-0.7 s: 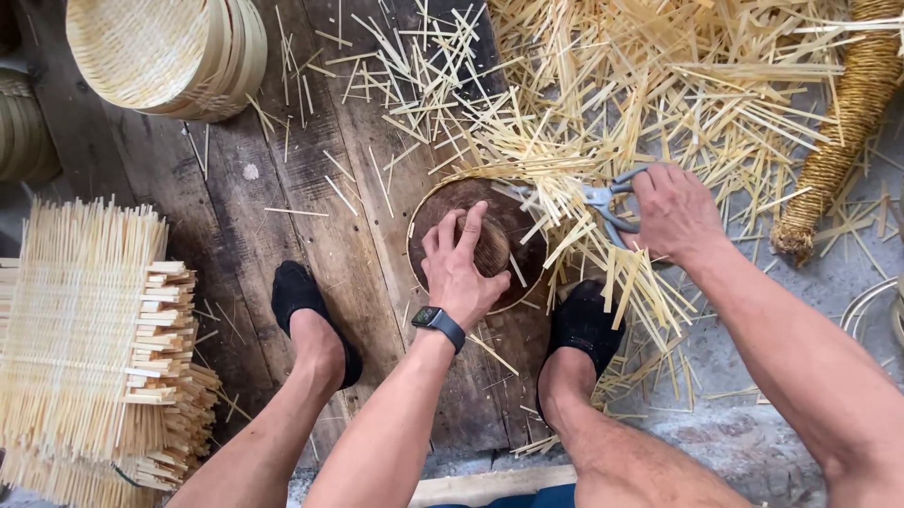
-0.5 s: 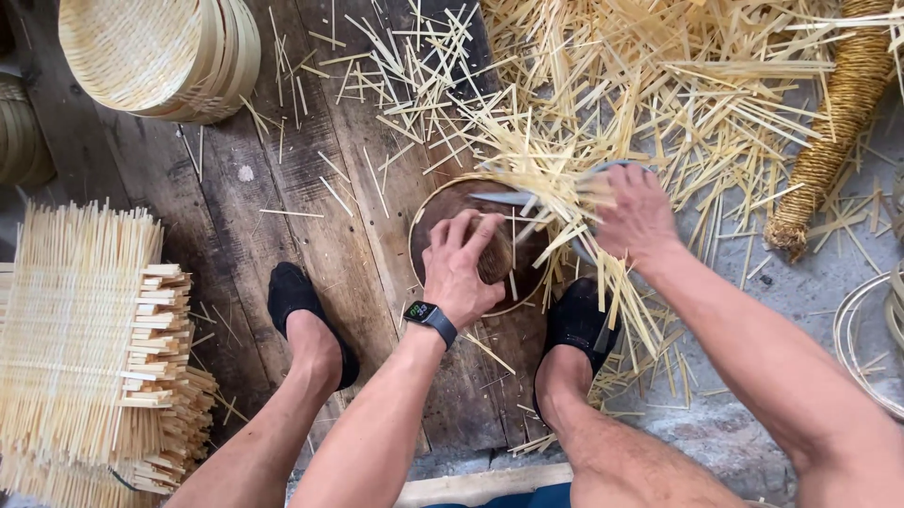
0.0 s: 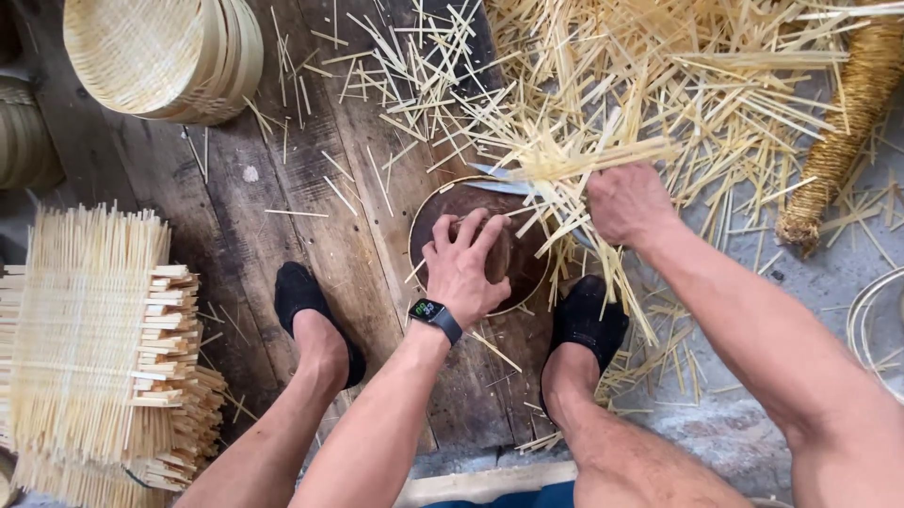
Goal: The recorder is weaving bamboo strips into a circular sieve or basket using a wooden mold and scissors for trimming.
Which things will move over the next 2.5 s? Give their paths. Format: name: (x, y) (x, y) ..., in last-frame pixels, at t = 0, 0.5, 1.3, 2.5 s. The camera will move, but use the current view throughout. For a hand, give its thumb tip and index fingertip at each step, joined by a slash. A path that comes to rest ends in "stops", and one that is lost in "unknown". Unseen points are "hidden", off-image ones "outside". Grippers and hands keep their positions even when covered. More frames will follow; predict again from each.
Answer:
round wooden mold with bamboo basket rim: (480, 247) (472, 245) (462, 244) (489, 249)
gray metal scissors: (554, 188) (712, 167) (684, 36) (681, 163)
bunch of bamboo strip ends: (565, 181) (692, 223) hidden hidden
left hand: (501, 283)/(505, 221) (498, 282)/(491, 217) (497, 280)/(471, 208) (509, 173)/(489, 177)
right hand: (610, 190)/(612, 186) (746, 194)/(761, 189) (677, 56)/(729, 48) (548, 238)/(555, 235)

